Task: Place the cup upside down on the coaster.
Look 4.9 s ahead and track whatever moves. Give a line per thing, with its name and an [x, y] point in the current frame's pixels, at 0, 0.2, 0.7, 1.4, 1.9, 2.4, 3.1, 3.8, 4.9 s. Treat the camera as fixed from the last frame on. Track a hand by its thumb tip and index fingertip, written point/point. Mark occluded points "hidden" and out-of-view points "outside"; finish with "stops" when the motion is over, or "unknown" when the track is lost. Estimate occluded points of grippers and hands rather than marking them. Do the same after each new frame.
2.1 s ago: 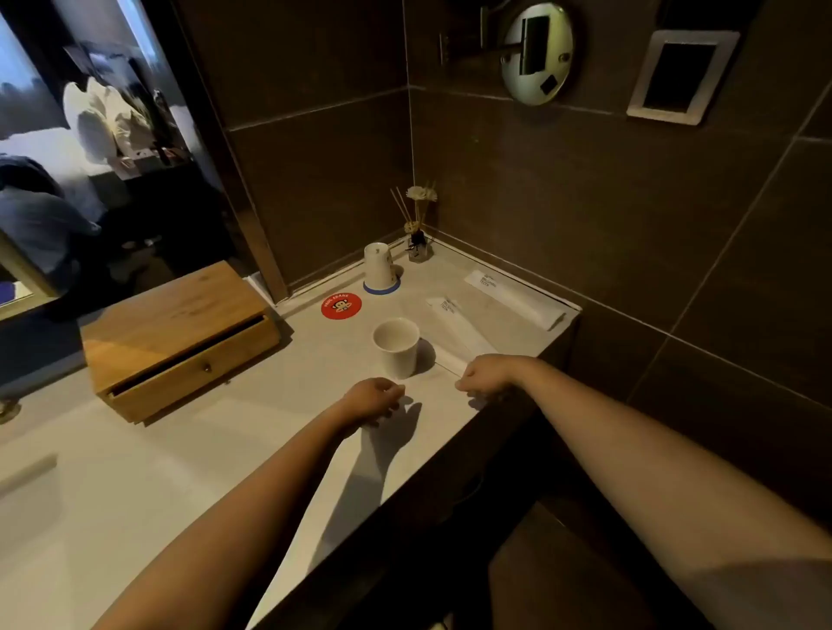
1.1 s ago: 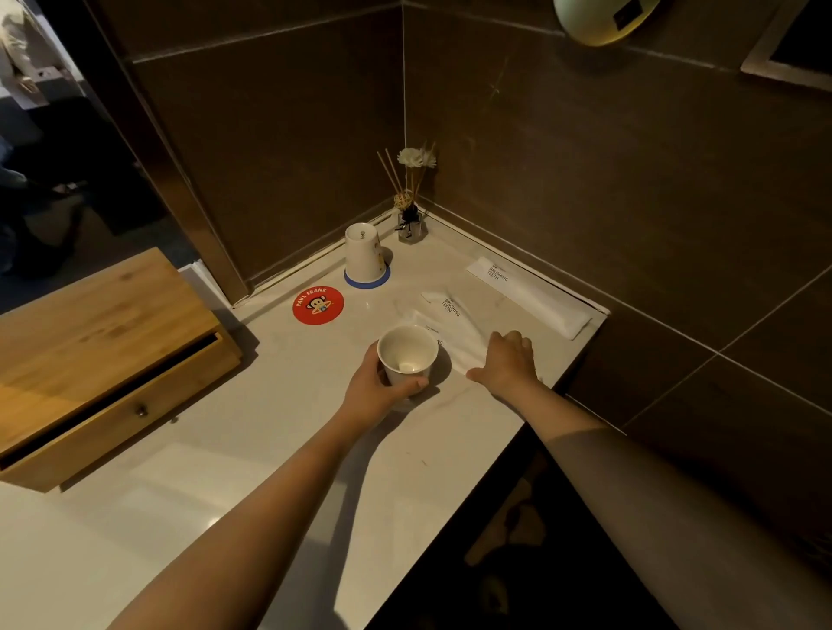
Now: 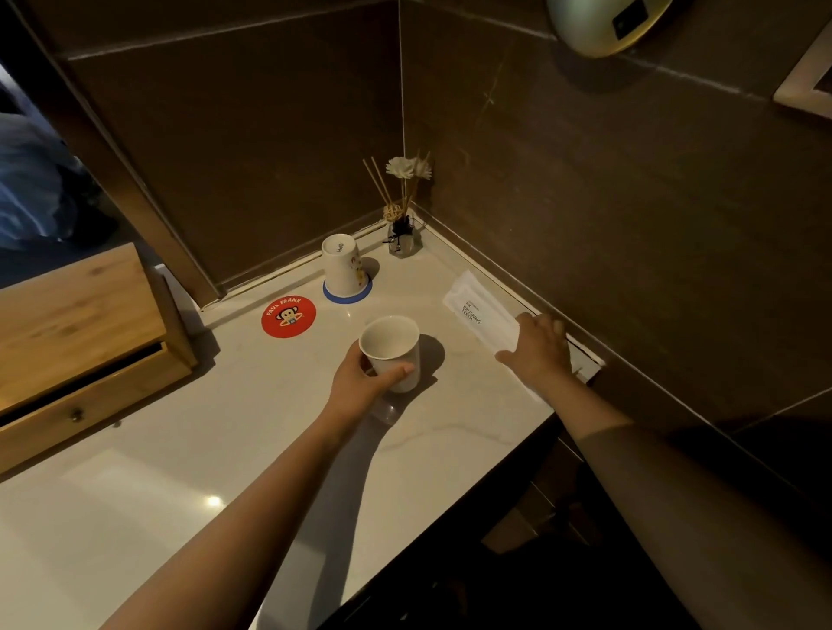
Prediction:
white cup: [391, 352] [395, 347] [400, 343] [304, 350] [291, 332] [287, 329] [296, 349] [271, 301] [283, 299]
white toothbrush packet: [489, 322] [487, 318] [480, 322] [367, 356] [331, 344] [323, 325] [327, 299] [345, 288] [344, 292]
white toothbrush packet: [517, 327] [511, 323] [492, 319] hidden hidden hidden hidden hidden hidden
left hand: [410, 361]/[383, 330] [414, 355]/[386, 327] [419, 346]/[389, 323] [303, 336]/[286, 336] [284, 318]/[280, 332] [284, 326]/[262, 319] [298, 351]/[302, 341] [289, 310]/[255, 288] [303, 311]/[266, 282]
right hand: [498, 352]/[521, 321] [496, 351]/[521, 322] [488, 355]/[508, 330] [342, 371]/[368, 350] [321, 321]/[335, 338] [291, 332]/[315, 325] [305, 316]/[313, 293] [328, 304]/[340, 294] [327, 303]/[340, 295]

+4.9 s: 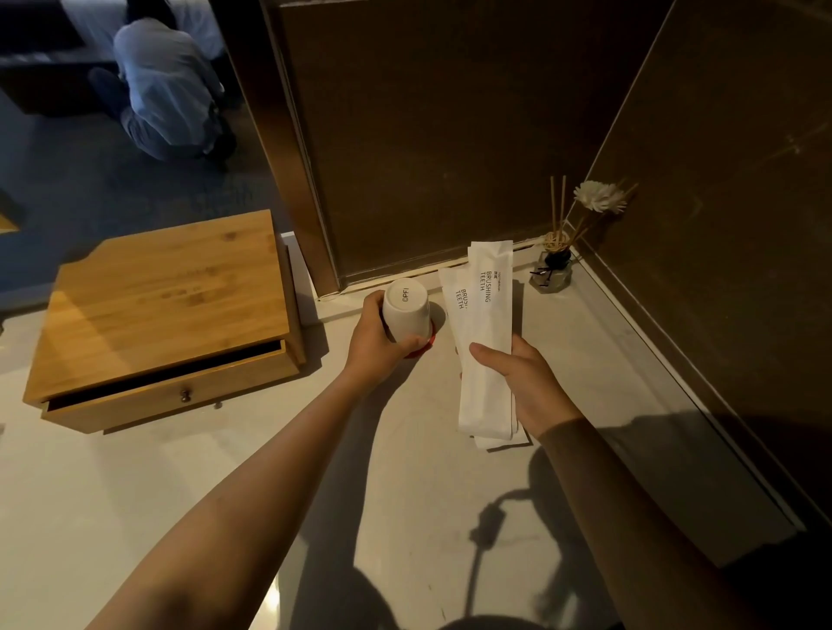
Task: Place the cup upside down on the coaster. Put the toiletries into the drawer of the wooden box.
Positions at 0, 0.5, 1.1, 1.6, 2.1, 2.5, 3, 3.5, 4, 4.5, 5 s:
white toothbrush packet: [489, 338] [479, 333] [375, 352] [263, 386] [76, 345] [89, 336] [98, 335] [95, 335] [89, 337] [91, 337] [42, 410]
white toothbrush packet: [463, 335] [452, 331] [339, 346] [231, 396] [48, 360] [67, 358] [75, 358] [70, 359] [65, 362] [67, 362] [16, 433]
wooden drawer: [182, 392] [182, 392] [182, 392] [182, 392] [181, 391] [185, 388] [185, 404] [183, 442] [180, 452] [187, 491] [178, 518]
left hand: [427, 336]/[393, 289] [412, 330]/[370, 290] [366, 354]/[365, 347] [262, 380]/[259, 373] [69, 340]/[69, 340] [84, 322]/[74, 335] [83, 324]/[74, 334] [82, 326]/[79, 334] [78, 327]/[74, 334] [77, 325]/[72, 330] [47, 412]/[50, 389]
right hand: [468, 348]/[474, 330] [460, 345]/[473, 325] [341, 378]/[366, 335] [255, 401]/[266, 372] [219, 385]/[209, 359] [212, 367]/[213, 358] [216, 387]/[218, 382] [221, 473]/[218, 465] [222, 484]/[216, 473] [243, 569]/[234, 562] [205, 534]/[202, 511]

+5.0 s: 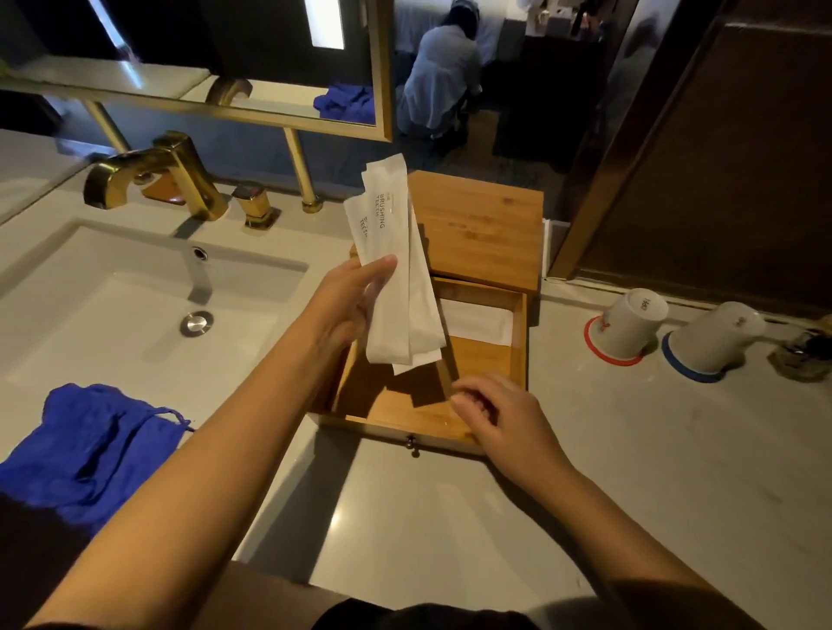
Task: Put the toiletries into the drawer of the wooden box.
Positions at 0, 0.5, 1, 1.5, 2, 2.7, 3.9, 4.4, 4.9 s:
white toothbrush packet: [389, 260] [374, 320] [361, 305] [413, 309] [418, 335] [423, 329] [413, 354] stops
white toothbrush packet: [373, 266] [375, 324] [367, 314] [328, 314] [327, 323] [334, 320] [415, 314] [424, 377] [422, 372]
white toothbrush packet: hidden hidden [348, 315] [318, 342] [314, 345] [322, 341] [338, 360] [325, 371] [325, 371]
left hand: [399, 261]/[395, 250] [393, 308]/[384, 287] [379, 299]/[367, 284] [334, 302]/[329, 293] [329, 308]/[318, 301] [335, 307]/[325, 297] [337, 328]/[340, 325] [318, 341]/[308, 333] [318, 339]/[305, 332]
right hand: [451, 393]/[446, 379] [395, 323]/[411, 315] [397, 314]/[404, 315] [447, 305]/[435, 296] [450, 321]/[430, 320] [444, 325]/[439, 328] [429, 308]/[428, 302] [437, 357]/[424, 356] [442, 352]/[438, 355]

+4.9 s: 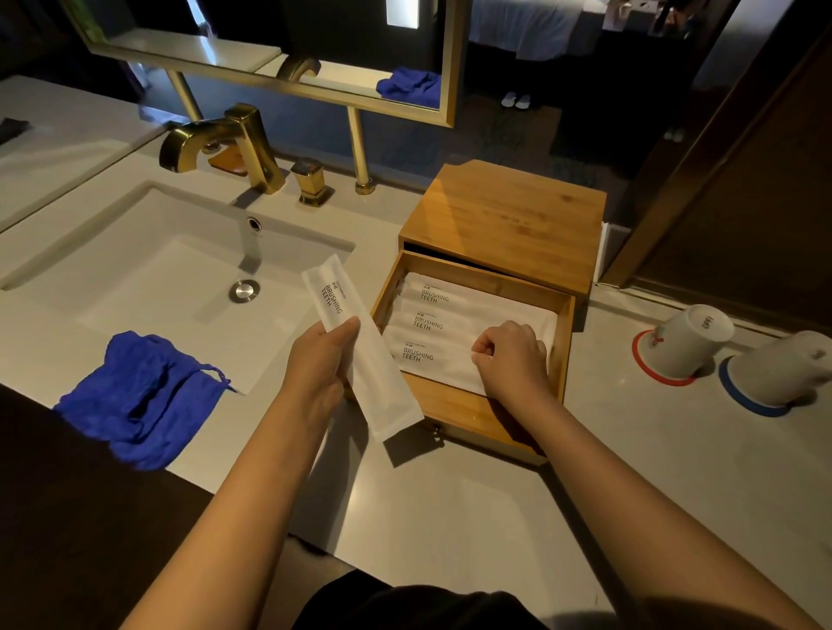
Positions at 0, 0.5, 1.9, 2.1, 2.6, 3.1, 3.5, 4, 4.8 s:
white toothbrush packet: [364, 348] [403, 337] [441, 397] [443, 399] [442, 395] stops
wooden drawer: [462, 365] [462, 365] [462, 365] [462, 365] [462, 365] [462, 365] [462, 365] [459, 350] [465, 327]
left hand: [359, 317]/[348, 309] [392, 310]/[391, 297] [371, 331]/[379, 311] [369, 331]/[379, 311] [369, 330]/[376, 310] [368, 329]/[376, 311] [368, 320]/[384, 305] [369, 303]/[384, 291] [435, 254]/[435, 222]
right hand: [479, 346]/[475, 349] [423, 330]/[416, 336] [468, 380]/[455, 377] [467, 377]/[458, 374] [469, 376]/[461, 380] [468, 359]/[466, 348] [458, 364]/[449, 358] [421, 412]/[405, 421] [437, 358]/[428, 360]

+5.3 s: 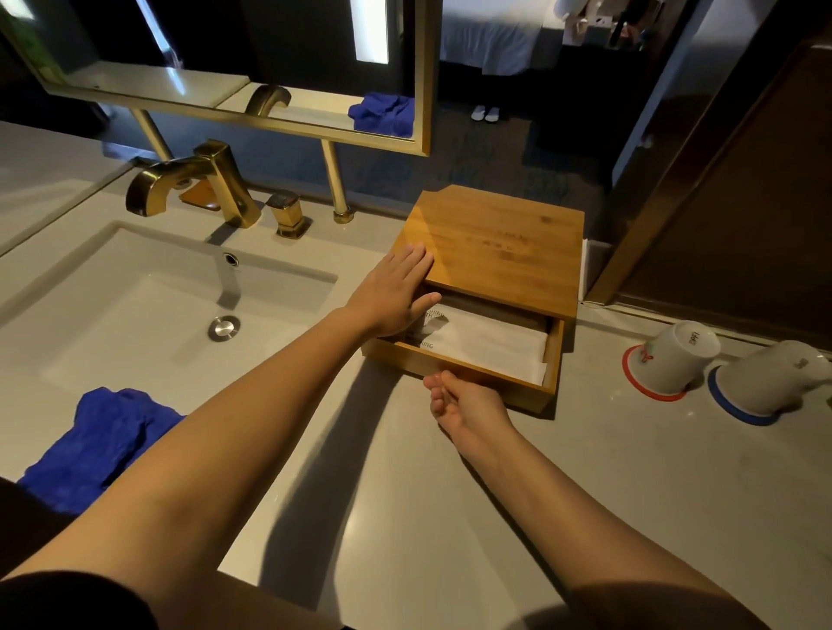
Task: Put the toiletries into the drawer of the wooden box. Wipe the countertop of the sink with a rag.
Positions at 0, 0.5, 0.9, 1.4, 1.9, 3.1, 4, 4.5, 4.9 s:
wooden drawer: [465, 351] [477, 324] [485, 318] [478, 314] [472, 311] stops
blue rag: [94, 446] [94, 446] [94, 446] [94, 446] [94, 446] [153, 439] [354, 404] [434, 416] [419, 381]
left hand: [437, 293]/[428, 248] [435, 296]/[429, 249] [435, 300]/[429, 252] [423, 308]/[422, 260] [229, 419]/[226, 399] [110, 431]/[109, 425] [314, 419]/[297, 401] [260, 521]/[220, 503] [226, 484]/[185, 462]
right hand: [440, 376]/[430, 379] [459, 327]/[446, 330] [465, 314]/[457, 322] [451, 311]/[443, 334] [301, 393]/[299, 383] [137, 411]/[144, 406] [337, 389]/[348, 388] [405, 459]/[396, 412] [397, 404]/[386, 370]

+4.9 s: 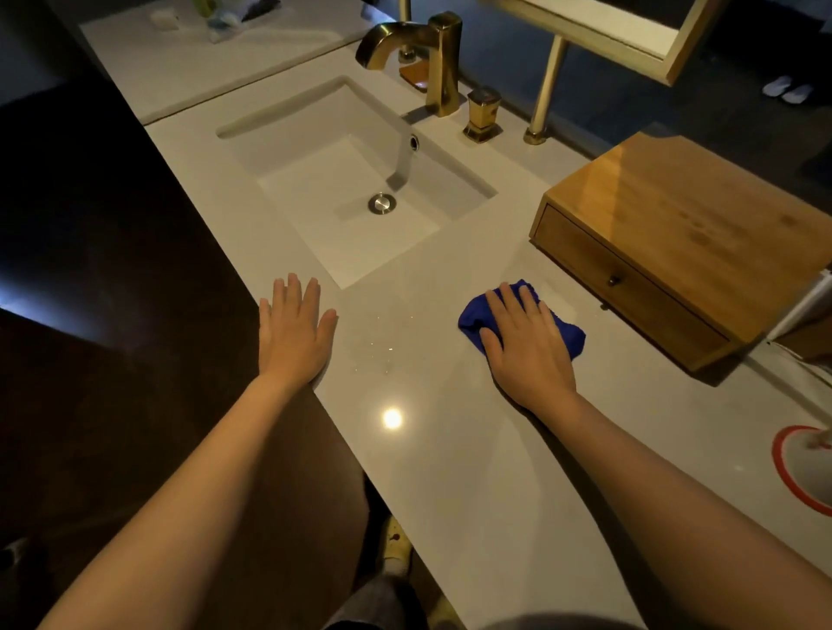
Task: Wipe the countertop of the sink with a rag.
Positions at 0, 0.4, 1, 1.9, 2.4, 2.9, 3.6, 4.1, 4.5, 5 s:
blue rag: [520, 323] [515, 283] [489, 250] [399, 286] [414, 303] [458, 298] [467, 327] [428, 373] [402, 366] [390, 328]
left hand: [327, 311]/[309, 280] [330, 309]/[311, 282] [329, 308]/[312, 283] [329, 310]/[312, 281] [327, 310]/[311, 280] [328, 309]/[312, 279] [330, 314]/[314, 282] [299, 276]/[303, 250] [300, 275]/[304, 242] [297, 274]/[304, 241]
right hand: [488, 327]/[494, 294] [482, 271]/[509, 246] [458, 238]/[479, 215] [373, 297]/[360, 269] [401, 324]/[375, 299] [437, 313]/[419, 286] [438, 315]/[455, 291] [414, 338]/[448, 316] [397, 336]/[446, 331] [385, 299]/[433, 296]

